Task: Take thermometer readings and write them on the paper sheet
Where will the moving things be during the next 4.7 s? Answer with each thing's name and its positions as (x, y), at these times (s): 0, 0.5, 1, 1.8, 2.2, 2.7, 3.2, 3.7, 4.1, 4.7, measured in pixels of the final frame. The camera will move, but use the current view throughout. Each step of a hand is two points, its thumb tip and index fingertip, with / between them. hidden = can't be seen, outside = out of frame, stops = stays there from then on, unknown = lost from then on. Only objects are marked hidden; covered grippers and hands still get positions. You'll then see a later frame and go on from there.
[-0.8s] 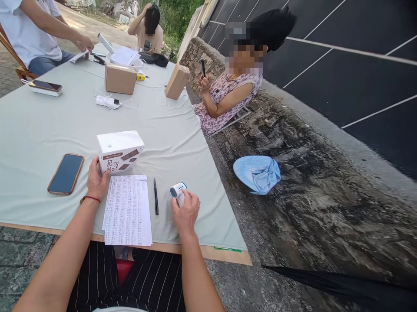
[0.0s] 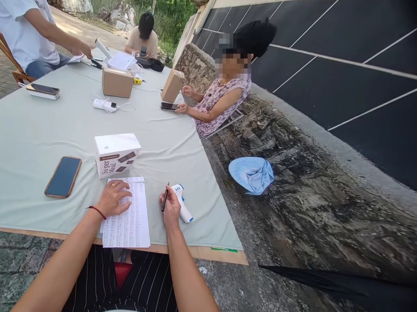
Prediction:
black pen: (165, 197) (170, 206) (165, 202) (167, 199) (167, 200) (167, 199) (166, 199) (167, 199) (167, 202) (163, 198)
left hand: (130, 201)/(132, 198) (131, 203)/(135, 199) (132, 206)/(135, 198) (105, 177)/(99, 176) (103, 178)/(97, 176) (95, 176)/(86, 173) (95, 177)/(86, 173) (94, 175)/(81, 171) (96, 176)/(86, 170) (117, 187)/(96, 163)
right hand: (164, 196)/(165, 187) (163, 196)/(159, 189) (150, 193)/(148, 194) (151, 193)/(151, 193) (151, 192)/(151, 193) (151, 192)/(151, 193) (151, 192)/(151, 193) (151, 193)/(151, 193) (151, 194)/(151, 193) (148, 194)/(147, 195)

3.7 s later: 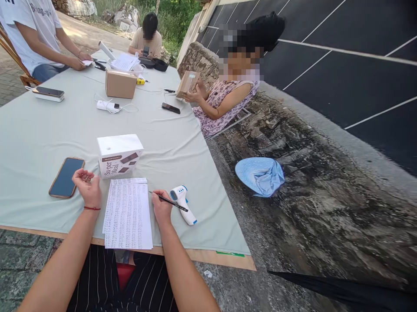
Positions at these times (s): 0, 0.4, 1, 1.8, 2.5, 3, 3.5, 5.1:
black pen: (169, 201) (169, 204) (166, 200) (164, 199) (164, 199) (165, 200) (165, 200) (159, 204)
left hand: (97, 176)/(84, 172) (99, 177)/(89, 171) (120, 187)/(98, 164) (118, 187)/(99, 163) (118, 187)/(99, 163) (119, 187)/(99, 163) (119, 187)/(99, 163) (112, 170)/(93, 158)
right hand: (153, 194)/(153, 194) (153, 195)/(153, 194) (150, 195)/(150, 196) (149, 195)/(148, 196) (149, 195)/(148, 196) (150, 196)/(149, 197) (150, 196)/(150, 197) (182, 206)/(192, 199)

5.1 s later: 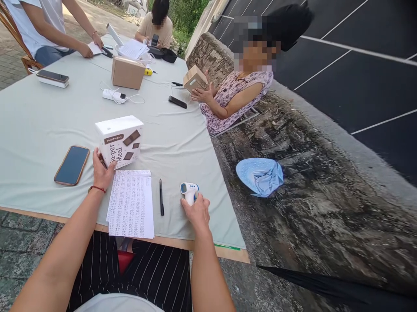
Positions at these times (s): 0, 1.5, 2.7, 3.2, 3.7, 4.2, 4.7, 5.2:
white Super Meal box: (120, 142) (137, 156) (120, 136) stops
white and blue infrared thermometer: (190, 193) (152, 162) (187, 189) (191, 193) stops
black pen: (161, 197) (161, 197) (161, 197) (162, 195) (171, 197) (168, 195) stops
left hand: (116, 161)/(97, 147) (121, 167)/(118, 154) (99, 159)/(96, 156) (131, 184)/(130, 176) stops
right hand: (183, 199)/(193, 193) (145, 167)/(144, 173) (182, 194)/(189, 190) (161, 186)/(159, 178) (163, 185)/(156, 182) (154, 189)/(151, 189) stops

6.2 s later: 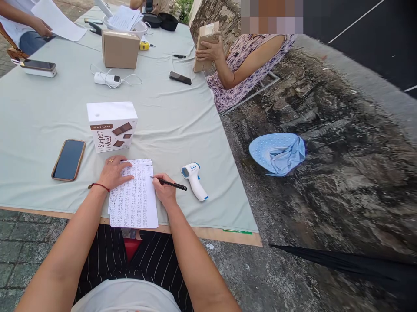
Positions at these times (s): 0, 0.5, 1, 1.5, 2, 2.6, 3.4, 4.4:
white Super Meal box: (112, 126) (112, 126) (112, 126) (114, 130) (120, 136) (121, 139) (122, 136) (123, 135)
white and blue infrared thermometer: (194, 180) (194, 180) (194, 180) (194, 180) (194, 180) (174, 167) (134, 165) (180, 187)
black pen: (169, 183) (175, 186) (158, 175) stops
left hand: (132, 176)/(131, 168) (131, 176)/(131, 168) (107, 152)/(87, 139) (113, 156)/(94, 136) (113, 154)/(102, 144) (115, 156)/(105, 147) (115, 155)/(106, 145) (114, 154)/(103, 140)
right hand: (156, 180)/(153, 179) (161, 176)/(159, 175) (168, 177)/(158, 162) (126, 149)/(133, 135) (136, 151)/(140, 141) (167, 173)/(166, 175) (132, 168)/(129, 175) (174, 194)/(168, 190)

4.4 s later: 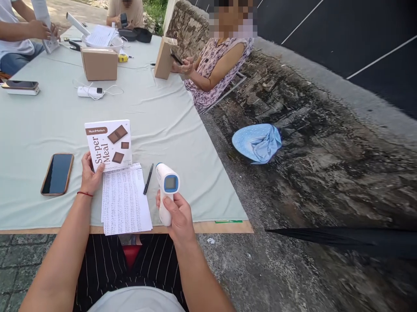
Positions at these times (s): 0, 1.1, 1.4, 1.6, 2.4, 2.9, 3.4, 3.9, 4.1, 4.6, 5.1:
white and blue infrared thermometer: (167, 188) (178, 187) stops
black pen: (149, 179) (150, 181) (156, 175) (168, 179) (160, 184) stops
left hand: (104, 164)/(92, 151) (104, 164)/(92, 151) (114, 171)/(92, 152) (119, 178)/(90, 154) stops
right hand: (162, 196)/(158, 192) (155, 179)/(146, 176) (157, 177)/(157, 177) (162, 176)/(163, 176) (147, 183)/(145, 184) stops

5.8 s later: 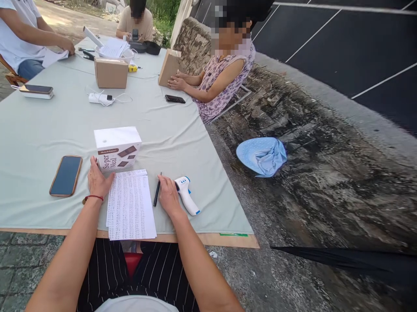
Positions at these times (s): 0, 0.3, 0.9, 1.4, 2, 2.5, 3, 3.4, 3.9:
white and blue infrared thermometer: (187, 195) (180, 186) (149, 171) (128, 154) (138, 157) (192, 188) (183, 185) (185, 189) (185, 189)
left hand: (113, 174)/(92, 154) (113, 170)/(93, 153) (108, 165)/(101, 157) (108, 166)/(102, 157) (107, 166)/(103, 157) (110, 166)/(104, 160) (110, 169)/(105, 163) (113, 172)/(106, 161) (118, 174)/(106, 161)
right hand: (164, 187)/(156, 176) (176, 190)/(182, 179) (148, 175)/(147, 181) (131, 161)/(131, 167) (135, 166)/(135, 169) (170, 190)/(163, 193) (177, 192)/(183, 184) (160, 185)/(150, 178) (162, 185)/(155, 189)

